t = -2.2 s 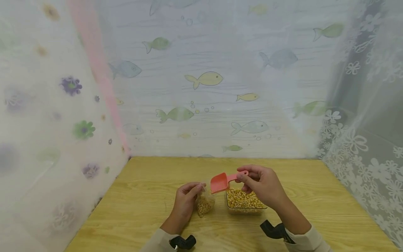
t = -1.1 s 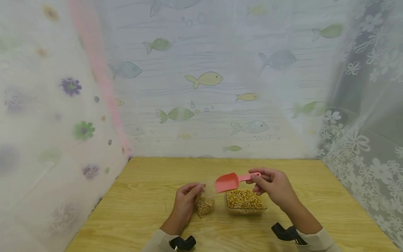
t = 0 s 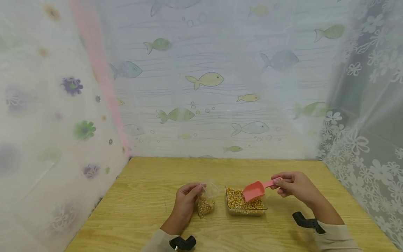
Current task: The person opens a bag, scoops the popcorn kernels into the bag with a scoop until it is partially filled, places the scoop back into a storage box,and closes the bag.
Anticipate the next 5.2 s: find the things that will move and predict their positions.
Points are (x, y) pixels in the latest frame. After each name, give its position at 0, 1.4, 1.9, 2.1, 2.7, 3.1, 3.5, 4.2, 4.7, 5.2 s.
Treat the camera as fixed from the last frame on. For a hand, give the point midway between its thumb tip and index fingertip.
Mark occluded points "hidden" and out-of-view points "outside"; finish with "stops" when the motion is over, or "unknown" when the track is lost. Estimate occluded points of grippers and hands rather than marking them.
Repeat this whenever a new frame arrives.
pink plastic scoop: (258, 190) (252, 194) (253, 195) (251, 195) (249, 194) (250, 193) (251, 190) (240, 182) (229, 184) (227, 185)
right hand: (271, 179) (262, 184) (263, 185) (262, 185) (260, 186) (261, 185) (263, 183) (257, 176) (245, 178) (241, 181)

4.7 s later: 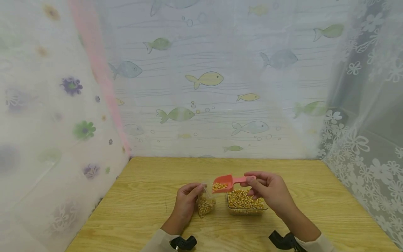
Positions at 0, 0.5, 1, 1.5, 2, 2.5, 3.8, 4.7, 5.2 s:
pink plastic scoop: (228, 183) (226, 183) (226, 183) (226, 183) (228, 181) (238, 181) (263, 187) (255, 189) (252, 191)
right hand: (243, 177) (240, 179) (240, 180) (240, 180) (245, 175) (253, 174) (273, 177) (266, 179) (264, 181)

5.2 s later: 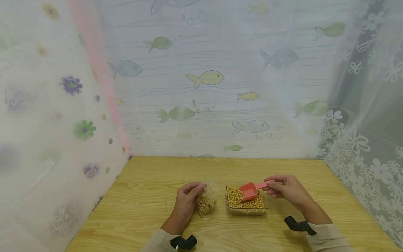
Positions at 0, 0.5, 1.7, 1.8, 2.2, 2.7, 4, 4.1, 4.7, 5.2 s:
pink plastic scoop: (253, 190) (252, 191) (249, 193) (249, 194) (249, 193) (250, 193) (247, 183) (245, 182) (232, 180) (227, 181)
right hand: (265, 181) (264, 182) (260, 187) (261, 187) (260, 185) (262, 185) (263, 176) (261, 174) (247, 169) (241, 168)

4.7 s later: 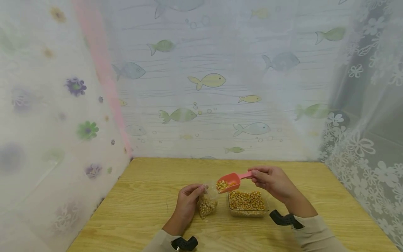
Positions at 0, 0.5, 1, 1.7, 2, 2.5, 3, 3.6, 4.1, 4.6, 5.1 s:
pink plastic scoop: (234, 181) (228, 182) (228, 181) (227, 180) (230, 182) (242, 184) (252, 188) (260, 191) (265, 194) (258, 197) (255, 198)
right hand: (249, 171) (243, 169) (240, 168) (240, 169) (246, 170) (258, 174) (267, 178) (273, 179) (275, 180) (269, 184) (266, 185)

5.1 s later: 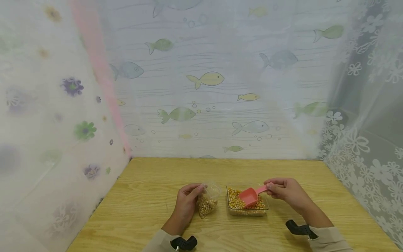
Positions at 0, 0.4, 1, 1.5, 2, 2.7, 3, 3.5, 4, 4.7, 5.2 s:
pink plastic scoop: (253, 195) (252, 194) (252, 194) (253, 192) (254, 189) (249, 181) (241, 178) (231, 177) (227, 176) (224, 174) (225, 177)
right hand: (264, 183) (262, 182) (264, 184) (264, 184) (266, 181) (265, 173) (257, 170) (246, 167) (242, 165) (236, 163) (237, 166)

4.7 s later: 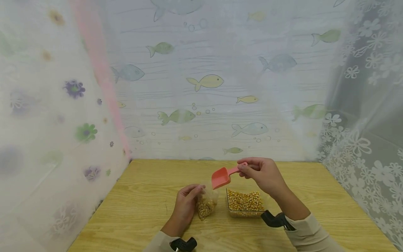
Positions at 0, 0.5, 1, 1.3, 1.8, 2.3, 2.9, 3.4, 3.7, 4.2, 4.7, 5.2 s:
pink plastic scoop: (225, 176) (226, 179) (234, 182) (242, 185) (250, 188) (258, 191) (267, 189) (270, 190) (268, 192) (261, 196) (256, 197) (254, 198)
left hand: (199, 186) (196, 188) (189, 186) (192, 185) stops
right hand: (236, 165) (238, 168) (248, 172) (257, 174) (266, 178) (272, 180) (278, 177) (279, 177) (276, 180) (269, 183) (267, 184) (265, 186)

